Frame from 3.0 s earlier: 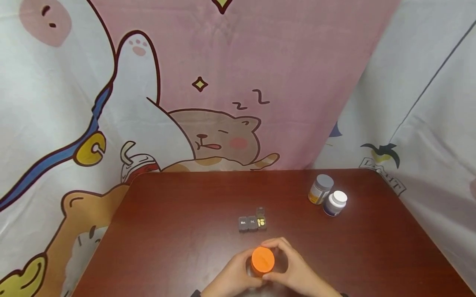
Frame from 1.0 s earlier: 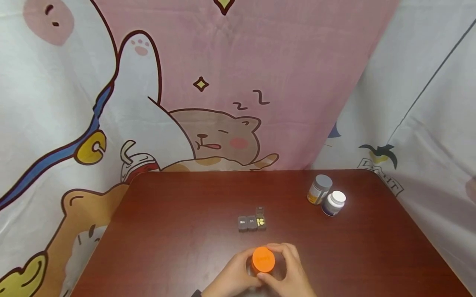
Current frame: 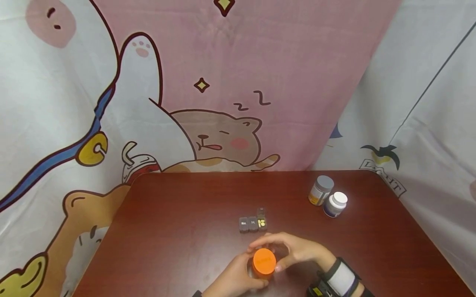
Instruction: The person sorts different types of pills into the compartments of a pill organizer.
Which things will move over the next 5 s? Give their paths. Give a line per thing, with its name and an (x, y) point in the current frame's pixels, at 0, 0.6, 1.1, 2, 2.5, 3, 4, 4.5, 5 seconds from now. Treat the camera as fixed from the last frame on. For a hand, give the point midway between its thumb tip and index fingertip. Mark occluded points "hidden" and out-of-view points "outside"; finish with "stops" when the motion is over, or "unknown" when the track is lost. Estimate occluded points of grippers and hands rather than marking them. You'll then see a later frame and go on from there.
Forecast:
orange pill bottle: (263, 264) (262, 263) (262, 264) (262, 265) (262, 266) (264, 264) (298, 195) (295, 197) (299, 195)
left hand: (269, 272) (268, 272) (269, 271) (267, 275) (269, 274) (268, 270) (246, 260) (246, 257) (250, 229)
right hand: (263, 262) (262, 264) (260, 267) (259, 268) (259, 268) (261, 266) (296, 186) (289, 190) (261, 214)

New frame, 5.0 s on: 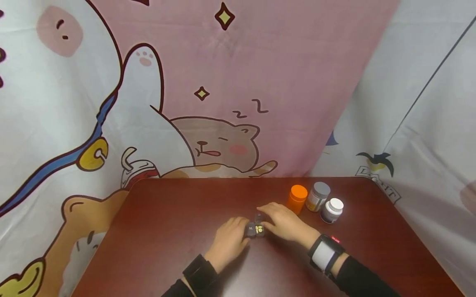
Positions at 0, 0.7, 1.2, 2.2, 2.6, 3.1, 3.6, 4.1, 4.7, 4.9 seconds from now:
left hand: (248, 234) (248, 236) (249, 235) (242, 236) (242, 236) (242, 234) (241, 233) (237, 234) (228, 250) (226, 251)
right hand: (259, 219) (259, 240) (257, 244) (249, 231) (250, 231) (247, 218) (247, 214) (266, 207) (319, 185) (320, 189)

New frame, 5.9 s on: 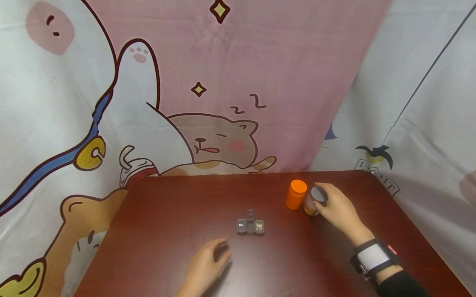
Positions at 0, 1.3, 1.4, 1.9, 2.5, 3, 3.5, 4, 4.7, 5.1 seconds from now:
gray pill bottle with yellow label: (315, 200) (253, 261) (253, 262) (255, 261) stops
left hand: (228, 250) (258, 263) (259, 263) (257, 266) (257, 262) (259, 263) stops
right hand: (316, 195) (249, 261) (248, 263) (249, 259) (251, 256) (251, 257) (253, 259) (258, 253) (251, 258) (252, 258)

